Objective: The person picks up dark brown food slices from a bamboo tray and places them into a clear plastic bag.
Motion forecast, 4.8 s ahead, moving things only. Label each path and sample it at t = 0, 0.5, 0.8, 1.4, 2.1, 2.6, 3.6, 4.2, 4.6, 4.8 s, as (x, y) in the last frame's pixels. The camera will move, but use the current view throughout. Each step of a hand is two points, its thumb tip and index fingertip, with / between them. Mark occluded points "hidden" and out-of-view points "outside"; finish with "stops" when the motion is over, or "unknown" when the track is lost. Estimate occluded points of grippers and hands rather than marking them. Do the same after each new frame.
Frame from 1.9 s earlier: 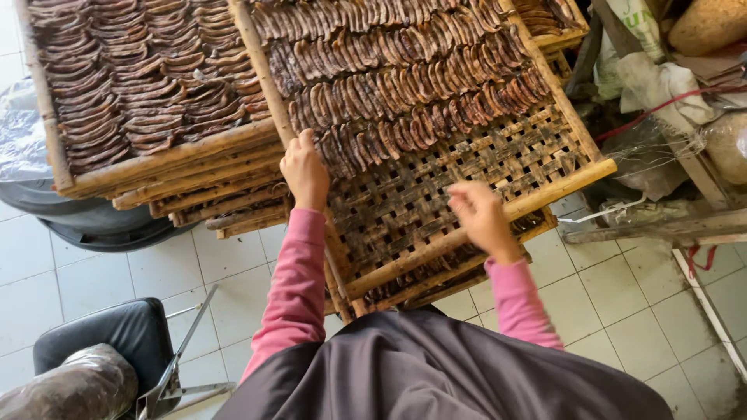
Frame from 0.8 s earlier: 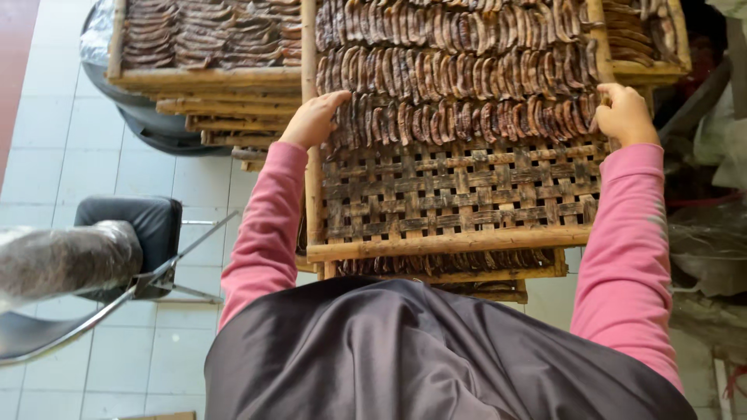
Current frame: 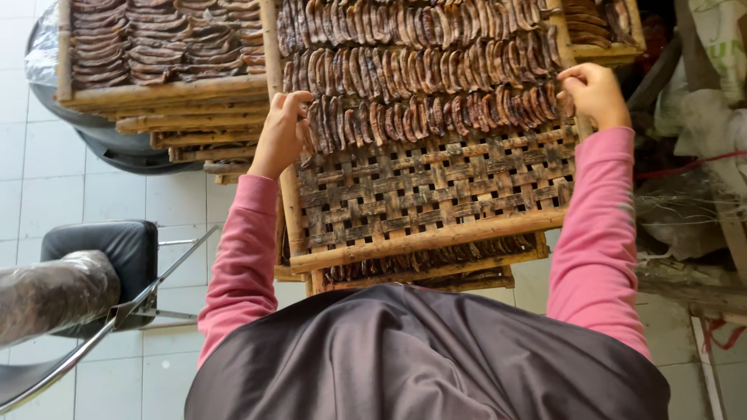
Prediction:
bunch of dark brown food slices: (307, 131) (323, 137) (314, 140) (300, 152) (320, 153) (318, 148) (278, 276) outside outside outside
small bunch of dark brown food slices: (564, 102) (544, 112) (547, 111) (542, 118) (527, 129) (532, 122) (376, 343) outside outside outside
left hand: (307, 122)/(308, 96) (326, 124)/(324, 99) (315, 130)/(310, 97) (302, 145)/(296, 115) (320, 143)/(320, 111) (316, 134)/(317, 102) (281, 260)/(264, 235) outside outside outside
right hand: (566, 81)/(562, 76) (548, 100)/(558, 92) (552, 98)/(561, 89) (544, 95)/(548, 87) (528, 119)/(538, 111) (532, 110)/(537, 93) (415, 267)/(409, 243) outside outside outside

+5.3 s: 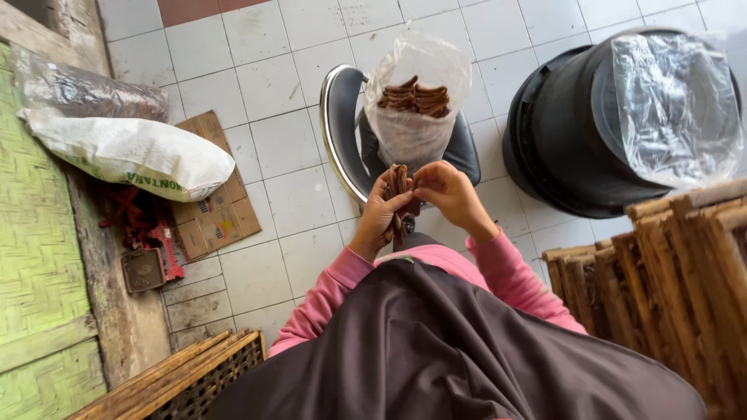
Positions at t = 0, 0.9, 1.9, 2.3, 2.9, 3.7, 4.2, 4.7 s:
bunch of dark brown food slices: (402, 196) (415, 129) (398, 78) (400, 77) (414, 80) (405, 82) (398, 80) (401, 87)
left hand: (406, 190)/(399, 169) (410, 135)/(423, 124) (401, 67)/(402, 63) (401, 60)/(398, 55) (418, 63)/(418, 59) (414, 76)/(406, 69) (398, 64)/(399, 58) (407, 68)/(403, 67)
right hand: (417, 191)/(417, 179) (425, 116)/(420, 116) (409, 61)/(408, 61) (418, 97)/(419, 101) (424, 125)/(427, 125) (420, 68)/(416, 69) (432, 128)/(432, 126) (417, 74)/(414, 84)

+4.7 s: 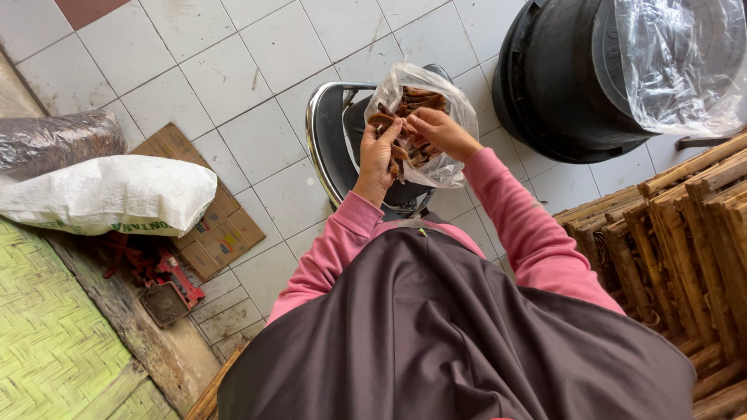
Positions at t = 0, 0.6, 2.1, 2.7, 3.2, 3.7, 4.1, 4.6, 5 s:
bunch of dark brown food slices: (393, 140) (391, 148) (394, 147) (392, 152) (396, 150) (392, 149) (378, 151) (370, 147) (379, 147)
left hand: (397, 122)/(392, 117) (393, 127)/(394, 120) (397, 133)/(389, 122) (383, 129)/(384, 121) (385, 131)/(388, 124) (385, 129)/(381, 123) (370, 130)/(356, 123) (355, 125)/(353, 121) (372, 134)/(368, 122)
right hand: (409, 119)/(406, 127) (430, 105)/(422, 109) (407, 103)/(406, 99) (421, 131)/(419, 135) (428, 139)/(427, 130) (392, 135)/(387, 120) (413, 125)/(405, 120) (425, 131)/(428, 118) (428, 121)/(422, 118)

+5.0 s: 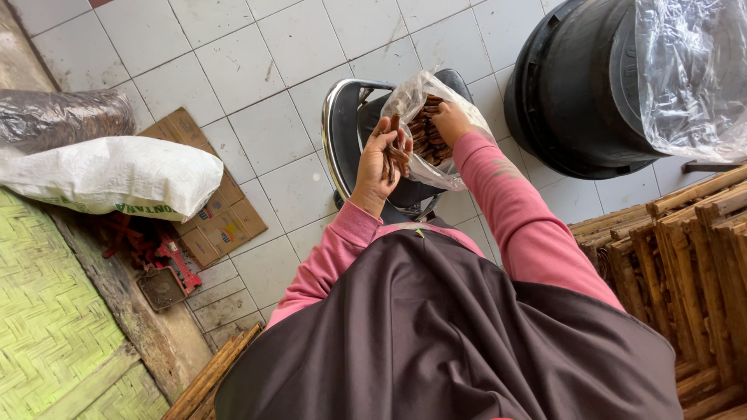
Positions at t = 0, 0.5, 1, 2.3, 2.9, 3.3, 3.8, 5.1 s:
bunch of dark brown food slices: (396, 147) (404, 151) (382, 152) (409, 156) (396, 157) (388, 148) (377, 149) (394, 148)
left hand: (390, 134)/(387, 121) (400, 133)/(399, 127) (370, 131)/(367, 127) (402, 130)/(403, 121) (382, 131)/(392, 125) (365, 125)/(381, 109) (353, 126)/(367, 115) (357, 127)/(387, 107)
right hand: (442, 127)/(436, 124) (415, 125)/(404, 121) (431, 129)/(428, 102) (449, 123)/(444, 120) (459, 145)/(445, 123) (406, 143)/(414, 131) (457, 120)/(453, 118) (433, 122)/(433, 116)

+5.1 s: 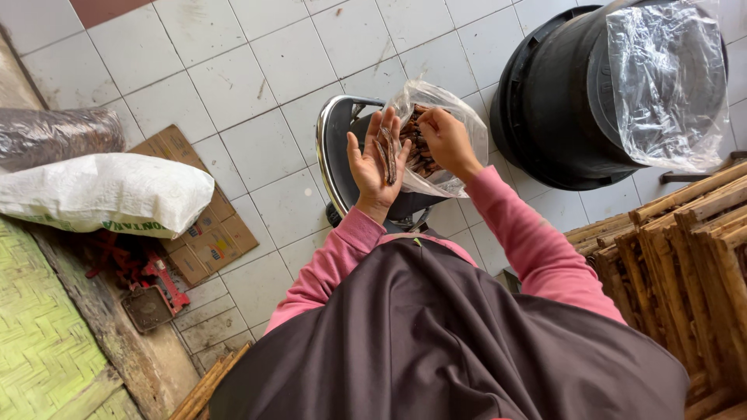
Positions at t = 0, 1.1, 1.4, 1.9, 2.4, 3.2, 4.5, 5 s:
bunch of dark brown food slices: (388, 152) (367, 163) (366, 165) (378, 149) (394, 139) (407, 129) hidden hidden
left hand: (350, 133)/(379, 113) (343, 139)/(349, 139) (350, 145)/(348, 143) (369, 146)/(362, 134) (396, 139)/(382, 125) (368, 161)/(364, 148) outside/(744, 419) outside
right hand: (423, 127)/(424, 121) (426, 133)/(417, 133) (425, 126)/(421, 123) (424, 132)/(415, 123) (414, 144)/(412, 134) (416, 127)/(412, 120) outside outside

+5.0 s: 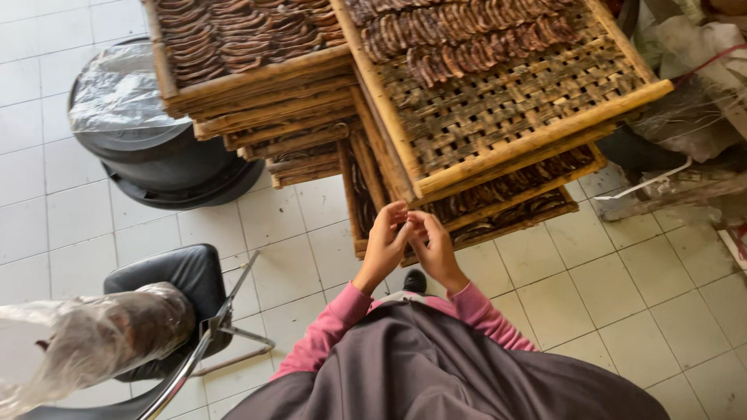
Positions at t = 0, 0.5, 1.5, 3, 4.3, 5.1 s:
handful of dark brown food slices: (428, 65) (428, 65) outside (320, 11) (329, 25) (342, 1)
left hand: (409, 224)/(402, 204) (379, 87)/(371, 71) outside (295, 11)/outside (307, 20)/(327, 6) outside
right hand: (406, 230)/(409, 214) (409, 72)/(407, 65) outside (370, 15)/(366, 7) (381, 41)/(374, 37) outside

